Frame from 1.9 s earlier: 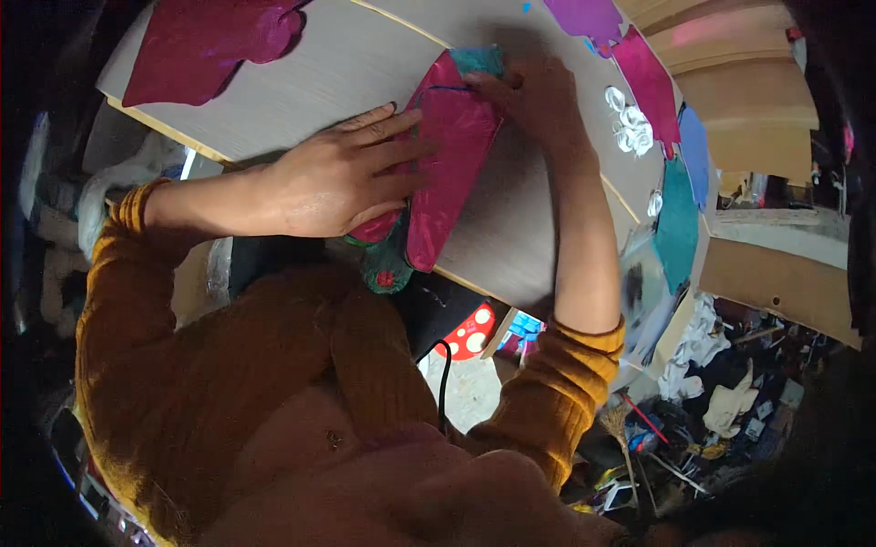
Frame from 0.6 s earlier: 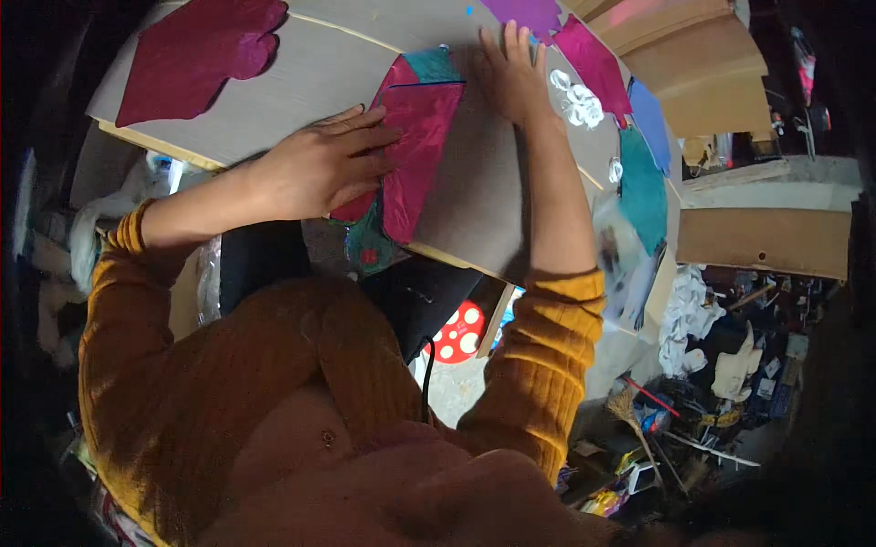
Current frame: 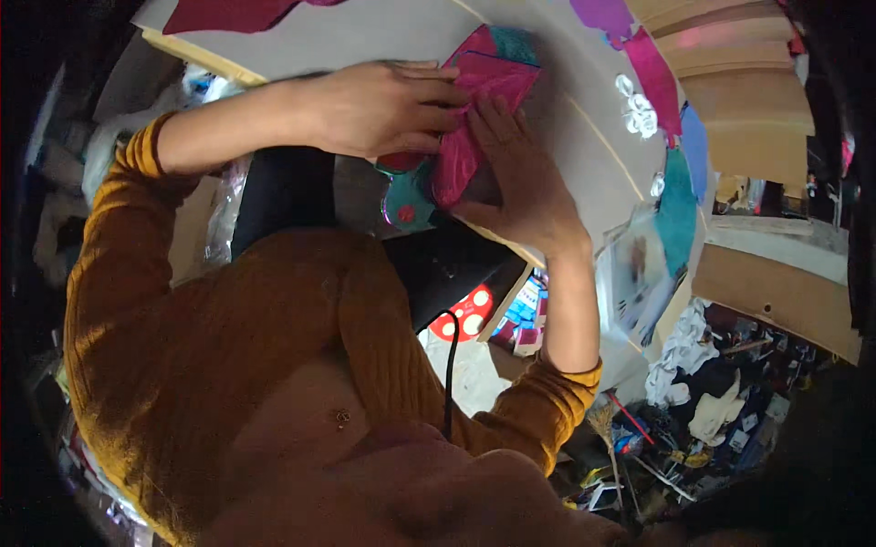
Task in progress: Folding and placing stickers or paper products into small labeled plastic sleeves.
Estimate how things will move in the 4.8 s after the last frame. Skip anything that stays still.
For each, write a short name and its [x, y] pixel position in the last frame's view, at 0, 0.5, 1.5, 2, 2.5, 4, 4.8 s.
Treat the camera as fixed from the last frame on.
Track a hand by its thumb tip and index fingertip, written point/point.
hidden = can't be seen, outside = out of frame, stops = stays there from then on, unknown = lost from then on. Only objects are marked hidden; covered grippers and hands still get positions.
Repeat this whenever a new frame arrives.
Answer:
pink and teal foil balloon: [465, 120] [441, 160] [481, 112] [470, 94] [455, 82] [450, 76] [448, 71]
left hand: [412, 158]/[454, 116] [365, 184]/[426, 147] [413, 139]/[409, 127] [415, 118]/[425, 88] [413, 140]/[429, 99] [402, 145]/[434, 110] [439, 175]/[471, 102]
right hand: [459, 201]/[472, 113] [448, 216]/[446, 162] [486, 173]/[491, 179] [490, 154]/[493, 158] [498, 131]/[499, 126] [483, 111]/[499, 108] [486, 91]/[486, 112]

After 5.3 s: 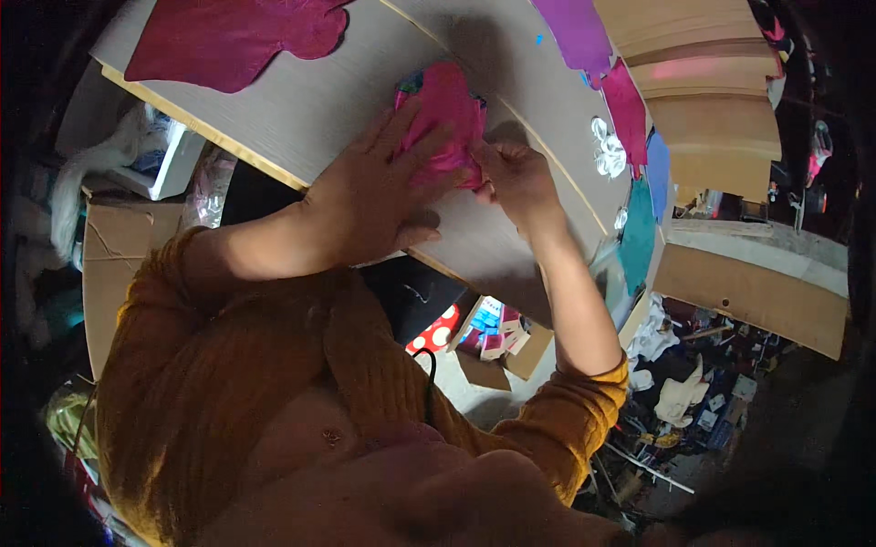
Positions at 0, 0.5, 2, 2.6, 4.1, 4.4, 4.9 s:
pink and teal foil balloon: [441, 126] [445, 123] [429, 145] [414, 198] [424, 202] [425, 203] [428, 209]
left hand: [432, 234]/[464, 167] [428, 223]/[460, 153] [411, 122]/[438, 76] [338, 189]/[378, 167] [346, 209]/[380, 189] [342, 223]/[368, 196] [350, 232]/[375, 212]
right hand: [469, 146]/[471, 168] [436, 216]/[463, 146] [422, 209]/[441, 163] [410, 253]/[421, 211] [436, 261]/[424, 228] [442, 269]/[448, 232] [440, 272]/[443, 238]

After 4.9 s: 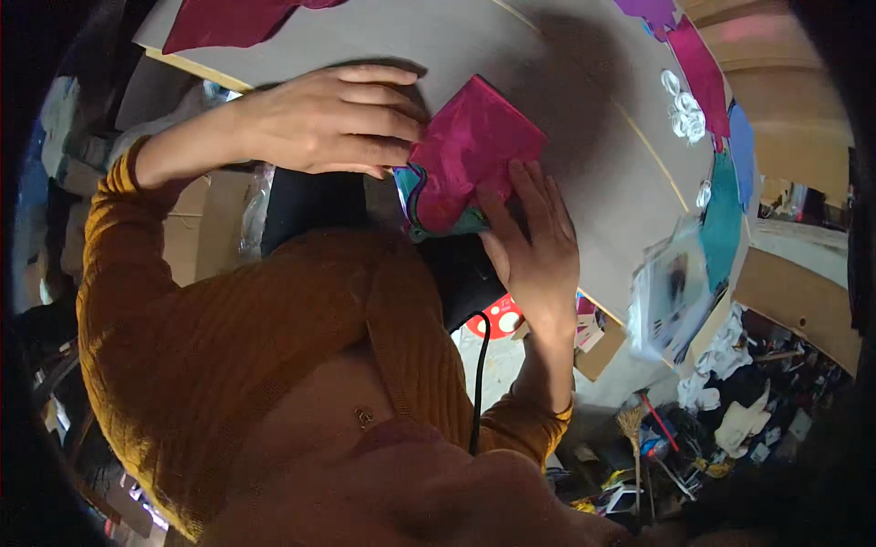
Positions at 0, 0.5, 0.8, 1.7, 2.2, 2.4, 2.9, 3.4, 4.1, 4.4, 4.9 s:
pink and teal foil balloon: [465, 155] [465, 158] [464, 160] [466, 166] [478, 152] [476, 153] [481, 147] [479, 144] [485, 139] stops
left hand: [374, 176]/[400, 153] [404, 120]/[445, 102] [476, 135]/[546, 123] [472, 155]/[528, 152] [483, 146]/[533, 135] [480, 147]/[529, 133] [478, 140]/[517, 123] [464, 107]/[506, 88] [396, 175]/[425, 153] [402, 170]/[423, 151] [402, 159]/[426, 146]
right hand: [486, 232]/[485, 189] [487, 235]/[484, 193] [489, 236]/[485, 195] [483, 240]/[481, 203] [466, 258]/[481, 226] [507, 215]/[526, 182] [515, 205]/[521, 181] [495, 202]/[496, 164] [498, 206]/[490, 165] [493, 207]/[488, 165] [489, 208]/[488, 166]

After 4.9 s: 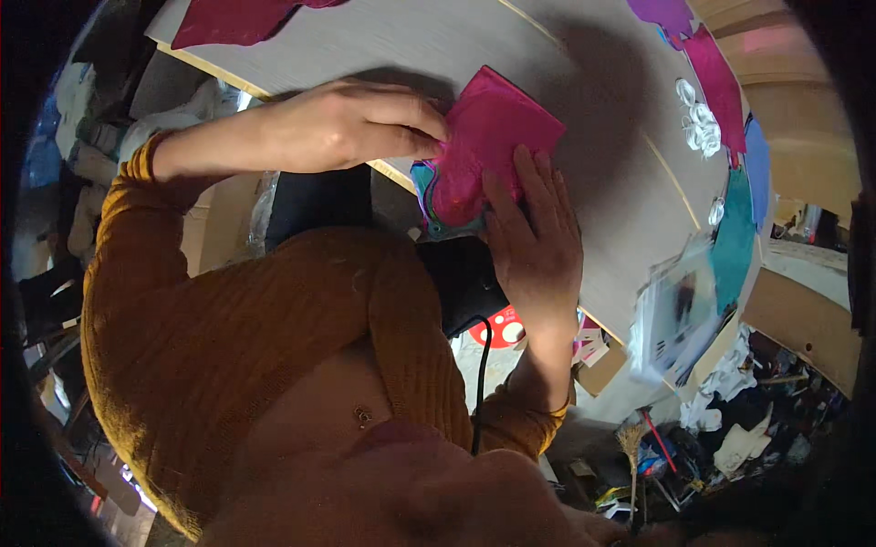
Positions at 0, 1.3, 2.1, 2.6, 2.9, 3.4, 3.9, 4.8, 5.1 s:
left hand: [399, 161]/[424, 149] [397, 186]/[427, 160] [408, 199]/[422, 179] [437, 150]/[422, 143] [448, 197]/[467, 165] [441, 223]/[487, 194] [449, 212]/[486, 198] [441, 199]/[471, 188] [445, 196]/[479, 183]
right hand: [488, 215]/[488, 171] [464, 244]/[480, 166] [499, 239]/[506, 229] [495, 204]/[510, 214] [490, 218]/[506, 220] [510, 235]/[513, 238] [483, 253]/[498, 228] [475, 198]/[502, 104] [694, 331]/[719, 325]

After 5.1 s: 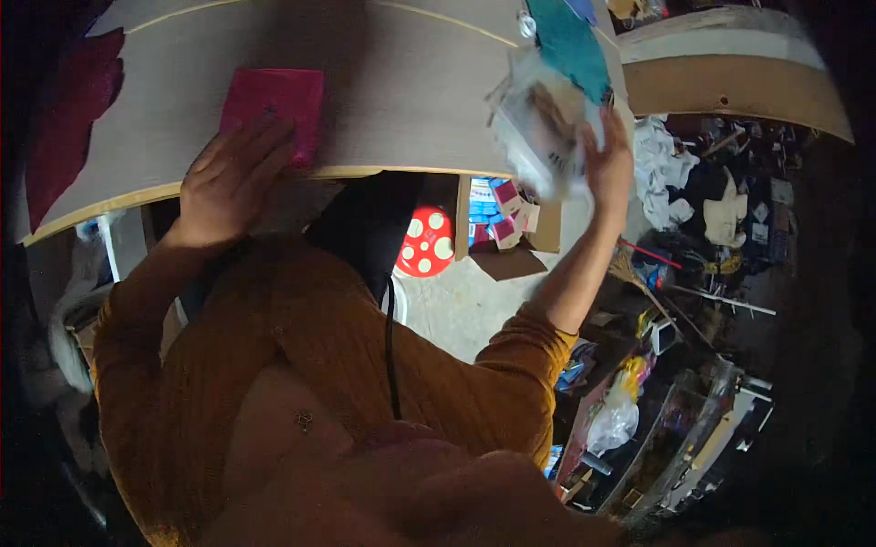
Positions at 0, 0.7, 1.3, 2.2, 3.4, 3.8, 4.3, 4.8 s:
pink and teal foil balloon: [271, 118] [269, 115] [274, 115] [290, 118] [287, 115] [292, 119] [288, 116] [306, 113]
cardboard backing card with blue barcode header: [620, 120] [618, 125] [667, 78] [219, 63] stops
small coil of white ribbon: [527, 23] [527, 23] [527, 23] [527, 23] [519, 20] [478, 34] [472, 37] [214, 96]
left hand: [271, 174]/[285, 142] [263, 181]/[282, 142] [270, 180]/[287, 141] [285, 178]/[288, 148] [281, 173]/[285, 146] [279, 176]/[287, 148] [282, 173]/[290, 144] [290, 182]/[301, 144]
right hand: [580, 130]/[600, 110] [616, 157]/[618, 165] [643, 86]/[653, 93] [539, 32]/[544, 28] [528, 19]/[535, 16] [514, 44]/[514, 23] [492, 40]/[475, 27] [253, 67]/[219, 64]

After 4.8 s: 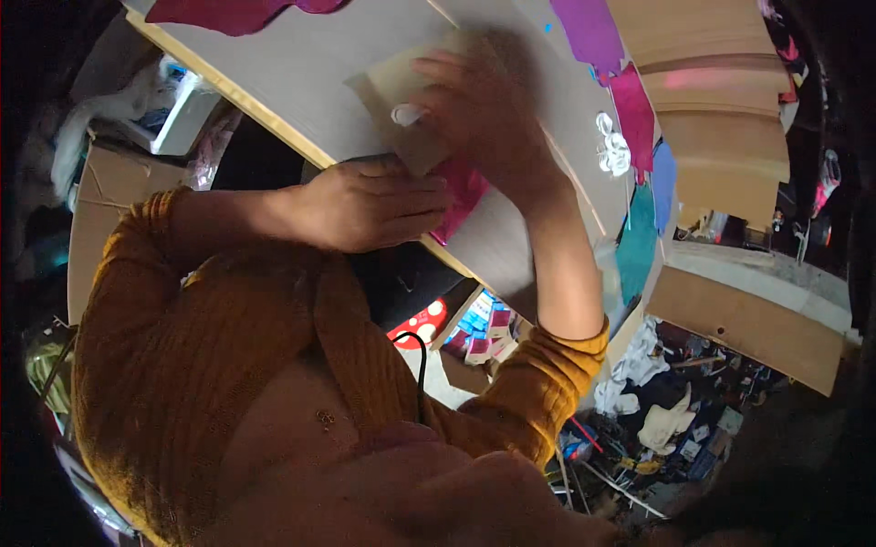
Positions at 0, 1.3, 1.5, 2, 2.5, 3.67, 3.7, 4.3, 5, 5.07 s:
pink and teal foil balloon: [454, 191] [490, 216] [531, 197] [470, 113] [434, 104] [427, 83] [425, 82] [412, 81] stops
cardboard backing card with blue barcode header: [418, 98] [418, 98] [418, 98] [418, 98] [418, 98] [414, 90] [412, 89] [398, 81] stops
left hand: [400, 231]/[434, 213] [436, 215]/[461, 183] [390, 176]/[411, 149] [376, 145]/[389, 120] [352, 124]/[371, 110] [387, 81]/[391, 63] [388, 82]/[391, 64] [376, 125]/[365, 95] [369, 116]/[366, 89] [368, 115]/[365, 88]
right hand: [448, 120]/[431, 93] [465, 233]/[481, 194] [524, 200]/[533, 171] [466, 114]/[470, 95] [426, 115]/[434, 86] [425, 123]/[411, 65] [422, 123]/[410, 64] [406, 130]/[401, 55] [393, 125]/[393, 61] [392, 127]/[395, 63]

